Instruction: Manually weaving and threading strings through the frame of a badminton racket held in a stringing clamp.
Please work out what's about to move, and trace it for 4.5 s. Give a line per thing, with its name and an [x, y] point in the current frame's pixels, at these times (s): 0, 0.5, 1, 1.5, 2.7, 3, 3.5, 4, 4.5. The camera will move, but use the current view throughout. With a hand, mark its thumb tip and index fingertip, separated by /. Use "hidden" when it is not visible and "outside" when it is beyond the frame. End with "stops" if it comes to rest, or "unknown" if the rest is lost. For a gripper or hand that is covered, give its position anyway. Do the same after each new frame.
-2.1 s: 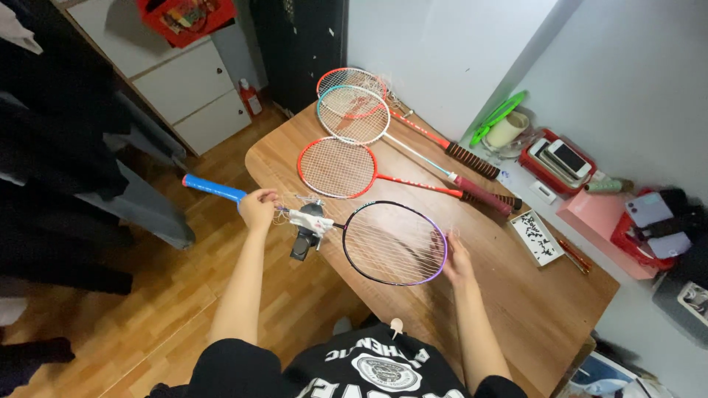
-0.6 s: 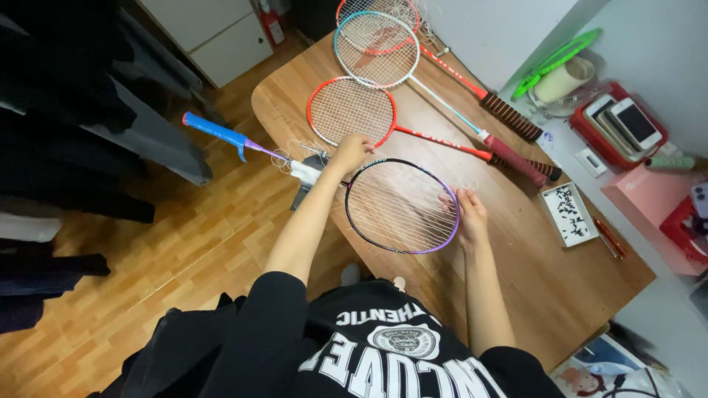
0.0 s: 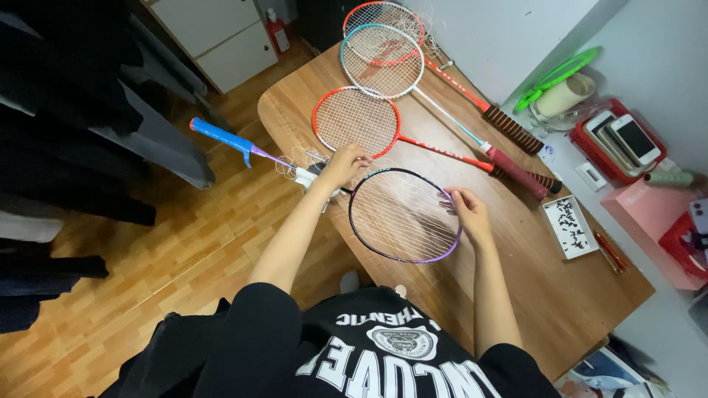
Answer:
white racket string: [304, 161] [381, 172] [403, 168] [379, 170] [375, 120] [337, 149] [293, 146] [298, 156] [387, 180]
left hand: [369, 164]/[370, 162] [369, 159]/[371, 161] [374, 163]/[376, 162] [368, 168]/[372, 171] [373, 128]/[384, 130] [291, 97]/[303, 96] [244, 112]/[254, 120] [373, 189]/[366, 180] [373, 171]/[376, 167]
right hand: [454, 193]/[445, 188] [450, 200]/[440, 198] [448, 174]/[455, 177] [392, 168]/[395, 162] [383, 104]/[382, 84] [393, 170]/[391, 169] [378, 146]/[378, 145] [329, 144]/[328, 141] [425, 185]/[423, 197]

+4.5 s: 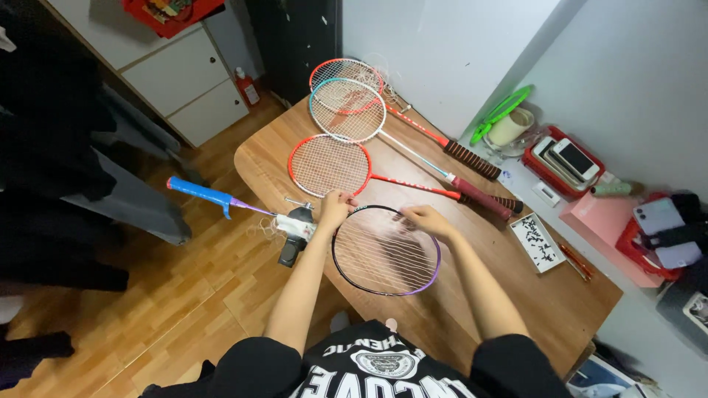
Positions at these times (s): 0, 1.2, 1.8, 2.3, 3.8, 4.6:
white racket string: [365, 210] [335, 209] [348, 206] [378, 215] [449, 244] [290, 192]
left hand: [352, 204]/[354, 200] [272, 184]/[282, 181] [191, 194]/[199, 190] [305, 175]/[309, 170] [370, 187]/[372, 192] [199, 152]/[203, 150]
right hand: [401, 212]/[401, 223] [471, 241]/[473, 247] [504, 235]/[503, 242] [458, 225]/[456, 223] [481, 244]/[481, 244] [479, 238]/[478, 248]

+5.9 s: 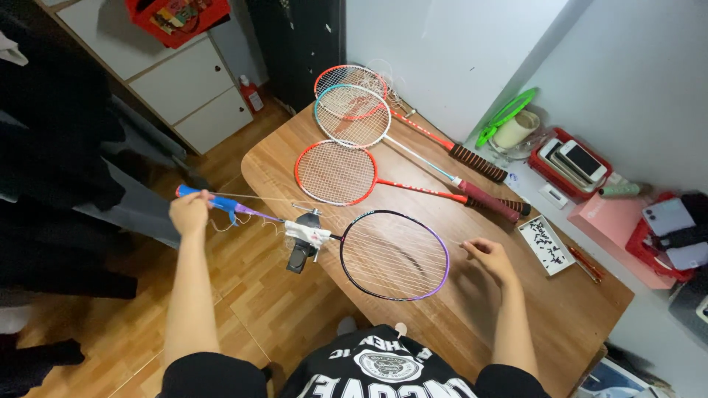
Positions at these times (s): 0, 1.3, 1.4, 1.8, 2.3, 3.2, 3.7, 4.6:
white racket string: [271, 200] [408, 223] [410, 221] [405, 220] [363, 209] [264, 219] [214, 222] [242, 228]
left hand: [203, 194]/[209, 198] [384, 209]/[387, 209] [382, 210]/[385, 207] [380, 208]/[386, 206] [325, 184]/[335, 185] [223, 208]/[238, 205] [161, 226]/[172, 221] [191, 268]/[193, 258]
right hand: [461, 244]/[461, 245] [446, 232]/[446, 231] [446, 231]/[446, 230] [447, 235]/[446, 235] [461, 240]/[460, 241] [468, 249]/[465, 247] [459, 252]/[456, 248] [442, 227]/[445, 227]

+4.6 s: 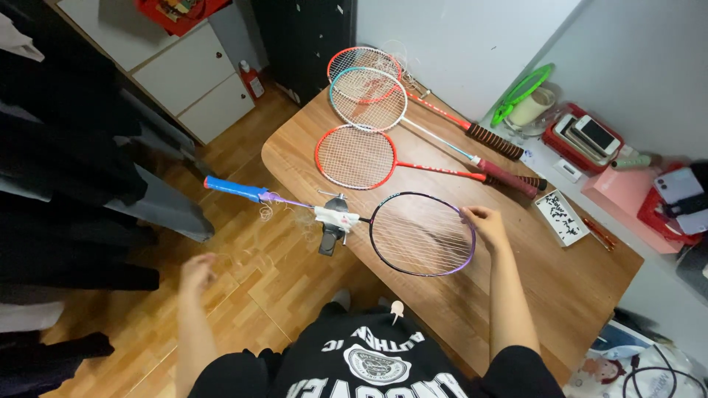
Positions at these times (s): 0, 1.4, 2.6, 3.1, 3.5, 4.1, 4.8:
white racket string: [263, 221] [294, 224] [514, 216] [526, 212] [526, 210] [487, 219] [494, 212]
left hand: [212, 263]/[213, 253] [298, 273]/[293, 257] [516, 207]/[518, 207] [513, 210]/[523, 181] [476, 198]/[472, 203] [526, 233]/[526, 235] [474, 209]/[475, 200]
right hand: [461, 210]/[463, 209] [507, 178]/[496, 192] [525, 226]/[544, 207] [533, 203]/[535, 206] [627, 214]/[625, 214] [516, 200]/[507, 197] [527, 211]/[524, 217]

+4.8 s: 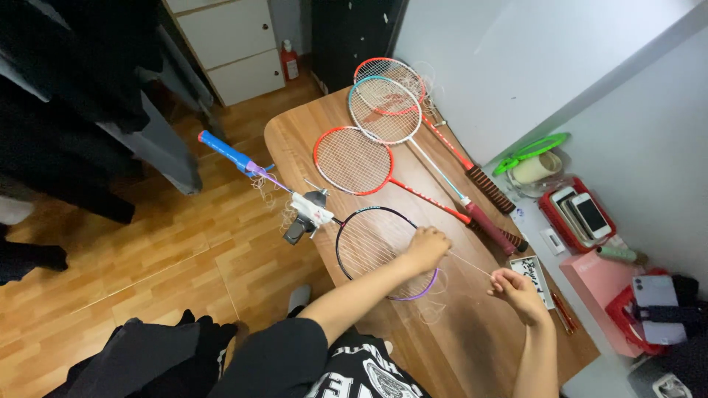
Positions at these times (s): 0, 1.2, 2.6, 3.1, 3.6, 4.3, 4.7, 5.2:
white racket string: [465, 263] [481, 250] [495, 268] [472, 305] [474, 268] [472, 270] [485, 277] [446, 251]
right hand: [496, 273]/[491, 278] [569, 272]/[552, 280] [608, 318]/[604, 306] [490, 310]/[499, 313] [518, 261]/[536, 256] [543, 278]/[553, 278] [558, 306]/[562, 309] [446, 246]/[444, 247]

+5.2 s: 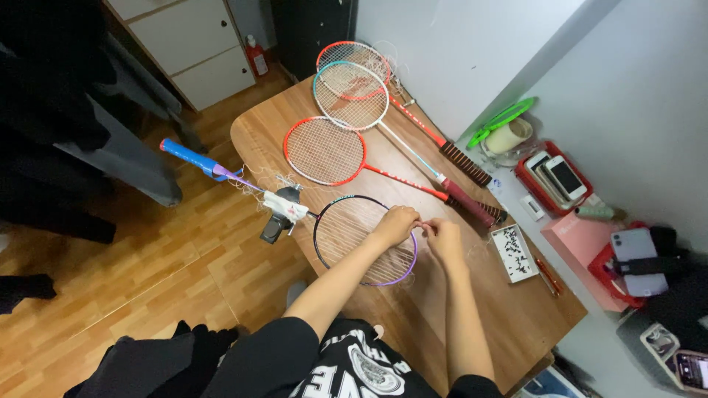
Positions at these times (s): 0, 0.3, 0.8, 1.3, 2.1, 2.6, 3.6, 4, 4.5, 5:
white racket string: [424, 230] [443, 233] [473, 285] [463, 237] [430, 235] [475, 254] [428, 246] [459, 268] [459, 268] [456, 255]
right hand: [422, 225]/[421, 226] [468, 239]/[466, 234] [603, 324]/[603, 318] [417, 234]/[418, 220] [428, 233]/[426, 230] [627, 307]/[625, 297] [429, 227]/[424, 229] [561, 298]/[564, 292] [511, 309]/[518, 296] [411, 227]/[418, 224]

